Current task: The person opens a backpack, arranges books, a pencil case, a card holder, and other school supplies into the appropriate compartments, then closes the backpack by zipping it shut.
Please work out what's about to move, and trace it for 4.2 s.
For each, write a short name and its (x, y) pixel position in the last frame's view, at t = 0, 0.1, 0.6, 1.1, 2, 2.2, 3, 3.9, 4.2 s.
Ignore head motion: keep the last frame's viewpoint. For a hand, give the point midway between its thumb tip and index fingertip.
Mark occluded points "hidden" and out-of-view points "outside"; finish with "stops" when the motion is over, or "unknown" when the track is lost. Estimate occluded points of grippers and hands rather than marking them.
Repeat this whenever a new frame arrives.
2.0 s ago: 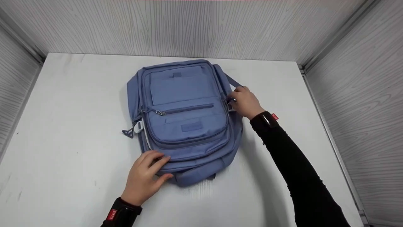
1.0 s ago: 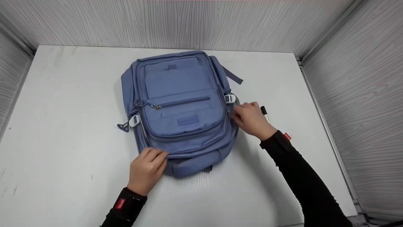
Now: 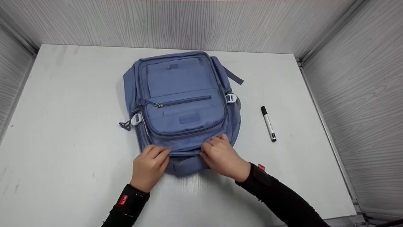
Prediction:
left hand: (166, 149) (166, 149) (166, 151) (188, 156) (140, 149) (130, 139) (124, 93) (134, 110) unknown
right hand: (200, 150) (195, 152) (198, 148) (200, 141) (201, 140) (201, 140) (203, 141) (202, 144) unknown

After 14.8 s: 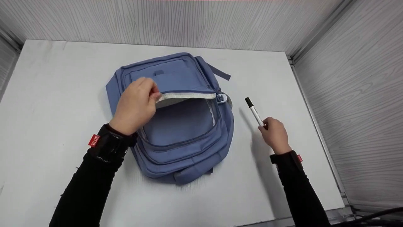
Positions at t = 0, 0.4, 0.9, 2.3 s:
white marker with black cap: (256, 114) (209, 120) (194, 113) hidden
left hand: (156, 92) (155, 92) (160, 103) unknown
right hand: (258, 124) (220, 125) (199, 113) unknown

